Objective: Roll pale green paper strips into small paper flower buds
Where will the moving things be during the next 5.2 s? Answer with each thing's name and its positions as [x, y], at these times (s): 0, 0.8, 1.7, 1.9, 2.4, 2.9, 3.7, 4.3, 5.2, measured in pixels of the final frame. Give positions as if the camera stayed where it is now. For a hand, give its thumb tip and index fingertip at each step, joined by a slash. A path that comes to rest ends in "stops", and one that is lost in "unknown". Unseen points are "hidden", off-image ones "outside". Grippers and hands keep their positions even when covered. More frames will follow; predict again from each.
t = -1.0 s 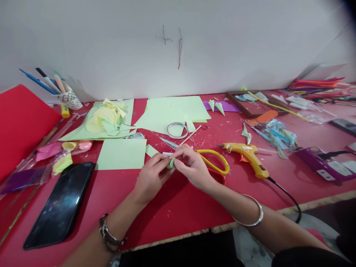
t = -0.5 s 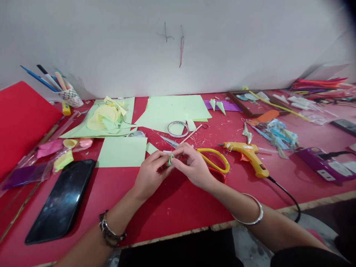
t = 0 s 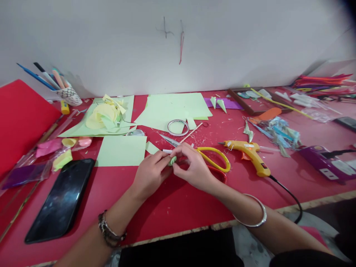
folded pale green paper petals: [173, 160] [171, 162] [172, 157] [172, 159] [172, 161] [173, 160] [169, 165] [169, 167] [171, 168]
left hand: [171, 164]/[175, 158] [172, 164]/[174, 159] [171, 163]/[173, 159] [170, 164]/[172, 159] [171, 165]/[171, 168] [172, 165]/[171, 166] [175, 168]/[177, 167] [174, 168]/[178, 163] [172, 169]/[174, 170]
right hand: [176, 164]/[171, 159] [174, 162]/[173, 158] [175, 160]/[171, 158] [175, 161]/[172, 159] [176, 162]/[171, 161] [176, 161]/[170, 160] [172, 165]/[170, 162] [171, 164]/[168, 165] [173, 168]/[171, 169]

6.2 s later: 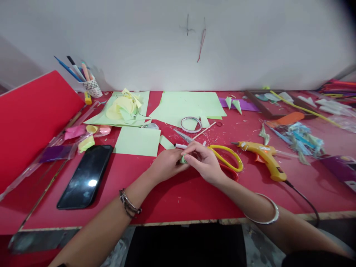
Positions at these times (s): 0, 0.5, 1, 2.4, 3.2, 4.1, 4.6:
folded pale green paper petals: [184, 159] [184, 157] [186, 157] [189, 150] [186, 156] [183, 157] [182, 159]
small pale green paper cone: hidden hidden hidden [185, 152] [182, 159] [180, 157] [180, 160]
left hand: [190, 162]/[188, 161] [191, 159]/[189, 159] [192, 162]/[192, 160] [184, 155]/[187, 159] [191, 162]/[192, 159] [188, 158]/[192, 154] [185, 159]/[187, 157]
right hand: [185, 156]/[184, 157] [185, 153]/[184, 154] [188, 154]/[185, 155] [195, 147]/[194, 150] [190, 155]/[188, 153] [191, 155]/[182, 154] [187, 159]/[181, 156]

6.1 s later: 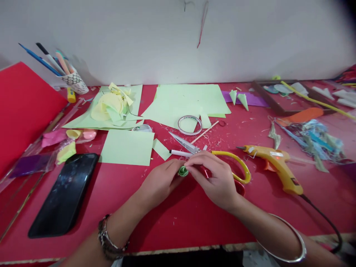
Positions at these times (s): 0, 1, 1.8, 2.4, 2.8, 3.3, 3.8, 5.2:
folded pale green paper petals: [183, 171] [193, 176] [192, 170] [189, 173] [182, 164] [185, 163] stops
small pale green paper cone: [181, 173] [188, 179] [179, 163] hidden hidden hidden hidden [164, 173]
left hand: [183, 174]/[187, 170] [194, 187]/[190, 188] [176, 162]/[178, 153] [189, 176]/[189, 161] [186, 170]/[186, 160] [184, 169]/[185, 162] [183, 168]/[181, 164] [184, 171]/[183, 165]
right hand: [190, 168]/[186, 168] [196, 167]/[194, 169] [200, 158]/[198, 159] [192, 163]/[189, 163] [187, 170]/[188, 157] [194, 164]/[193, 160] [190, 166]/[190, 167] [194, 162]/[194, 163]

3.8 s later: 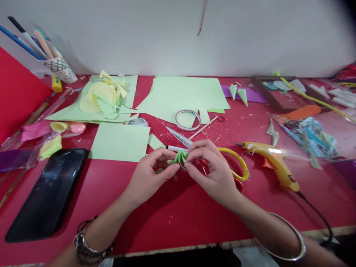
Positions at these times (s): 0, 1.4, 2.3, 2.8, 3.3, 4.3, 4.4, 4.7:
folded pale green paper petals: [180, 159] [182, 158] [182, 161] [180, 160] [177, 159] [178, 168] stops
left hand: [180, 165]/[178, 161] [182, 169]/[180, 162] [181, 168]/[182, 161] [182, 168]/[181, 160] [171, 160]/[177, 157] [177, 163]/[180, 164] [178, 164]/[181, 164] [175, 161]/[183, 164]
right hand: [188, 163]/[188, 164] [192, 159]/[193, 160] [188, 162]/[182, 158] [187, 163]/[186, 162] [185, 166]/[182, 165] [181, 178]/[182, 173] [182, 175]/[182, 160] [183, 173]/[179, 158]

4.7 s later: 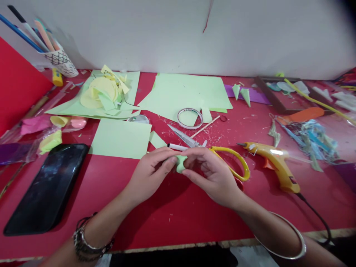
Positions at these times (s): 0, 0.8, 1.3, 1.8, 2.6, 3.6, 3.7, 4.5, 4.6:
folded pale green paper petals: [181, 163] [178, 161] [180, 162] [181, 169] [182, 166] [184, 158] stops
left hand: [177, 159]/[185, 162] [183, 168]/[185, 161] [182, 165]/[185, 166] [178, 169]/[185, 164] [173, 164]/[185, 161] [181, 165]/[182, 158] [181, 164]/[182, 156] [180, 163]/[185, 153] [180, 162]/[186, 153]
right hand: [185, 171]/[181, 156] [187, 166]/[184, 154] [187, 166]/[182, 159] [189, 166]/[182, 165] [190, 162]/[189, 164] [190, 159]/[191, 159] [190, 159]/[191, 158] [189, 166]/[183, 157] [189, 164]/[184, 156]

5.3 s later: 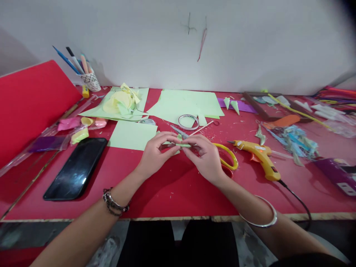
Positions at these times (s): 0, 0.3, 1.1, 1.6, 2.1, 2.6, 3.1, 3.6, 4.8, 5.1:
folded pale green paper petals: [182, 143] [182, 145] [180, 143] [182, 141] [183, 140] [182, 141] [180, 142] [178, 146] [180, 152] [179, 154]
left hand: [180, 147]/[180, 144] [181, 149]/[182, 144] [182, 149]/[180, 148] [179, 156]/[173, 140] [171, 152]/[173, 148] [179, 151]/[177, 151] [179, 150]/[177, 149] [178, 150]/[177, 152] [180, 156]/[181, 155] [179, 158]/[182, 157]
right hand: [184, 148]/[181, 143] [183, 150]/[181, 145] [183, 149]/[182, 145] [186, 145]/[186, 142] [187, 145]/[187, 142] [187, 149]/[184, 145] [185, 150]/[181, 148] [186, 151]/[180, 150] [187, 152]/[181, 152] [186, 154]/[180, 154]

